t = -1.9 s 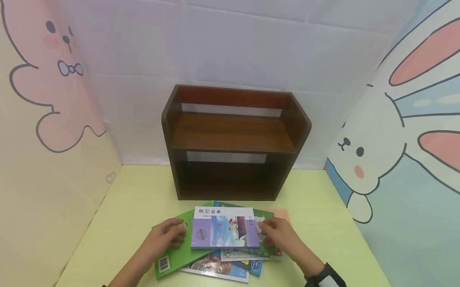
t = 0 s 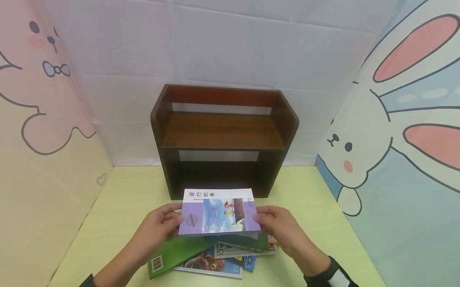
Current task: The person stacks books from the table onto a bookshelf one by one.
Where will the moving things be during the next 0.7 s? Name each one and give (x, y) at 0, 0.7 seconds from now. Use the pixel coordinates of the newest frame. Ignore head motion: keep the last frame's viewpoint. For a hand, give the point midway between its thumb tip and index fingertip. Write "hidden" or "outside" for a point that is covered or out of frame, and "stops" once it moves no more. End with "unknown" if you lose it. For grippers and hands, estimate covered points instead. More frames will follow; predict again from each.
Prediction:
purple and white book: (219, 211) (218, 198)
left hand: (183, 212) (178, 197)
right hand: (252, 213) (256, 201)

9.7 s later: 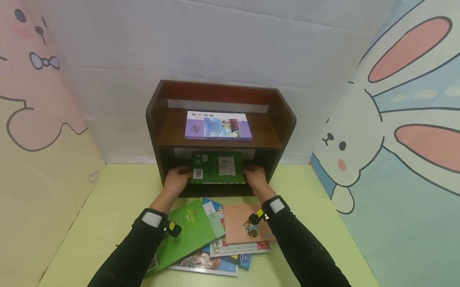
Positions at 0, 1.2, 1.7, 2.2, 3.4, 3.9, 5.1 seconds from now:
dark green book: (218, 167) (215, 174) (215, 175) (216, 175) (219, 181) stops
bright green book: (181, 234) (181, 234) (181, 234) (181, 234) (178, 233) (179, 232) (213, 226)
left hand: (190, 171) (190, 180) (191, 182) (189, 183) (147, 255) (148, 250) (177, 233)
right hand: (241, 170) (236, 178) (235, 178) (236, 179) (211, 224) (209, 227) (243, 223)

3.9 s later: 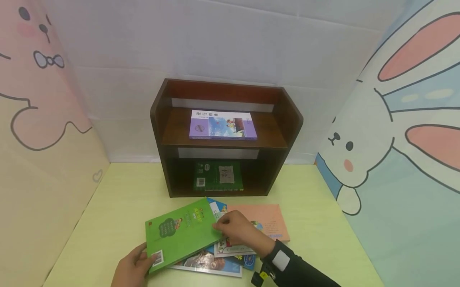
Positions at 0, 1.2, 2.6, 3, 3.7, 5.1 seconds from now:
bright green book: (183, 234) (216, 227) (219, 169) (220, 162) (221, 161) (219, 174)
left hand: (152, 249) (181, 233) (187, 170) (189, 161) (193, 157) (191, 175)
right hand: (213, 227) (248, 224) (250, 167) (250, 161) (251, 158) (243, 177)

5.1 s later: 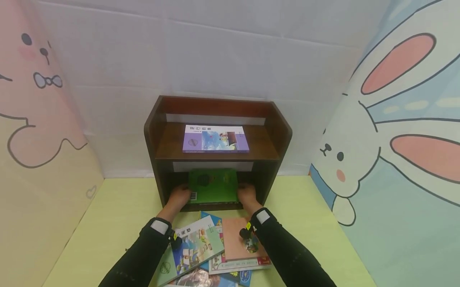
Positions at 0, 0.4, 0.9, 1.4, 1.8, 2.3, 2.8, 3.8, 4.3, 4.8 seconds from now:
pale green and white illustrated book: (189, 249) (189, 249) (189, 249) (189, 249) (189, 249) (188, 250) (189, 248) (211, 234) (210, 221) (213, 199)
left hand: (186, 187) (187, 188) (186, 192) (164, 223) (148, 256) (158, 267) (158, 267) (178, 240) (177, 226) (182, 203)
right hand: (238, 188) (237, 189) (239, 190) (228, 214) (219, 226) (212, 230) (214, 232) (239, 228) (240, 218) (241, 195)

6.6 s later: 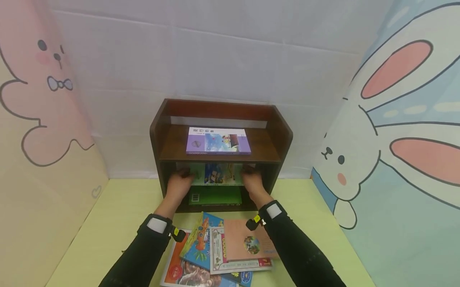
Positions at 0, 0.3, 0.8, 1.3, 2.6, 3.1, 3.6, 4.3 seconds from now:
pale green and white illustrated book: (216, 172) (216, 179) (214, 186) stops
left hand: (191, 172) (191, 180) (191, 187) (192, 189) (206, 227) (216, 237) (224, 240) (215, 239)
right hand: (241, 168) (238, 176) (235, 182) (235, 183) (264, 219) (281, 231) (276, 232) (268, 230)

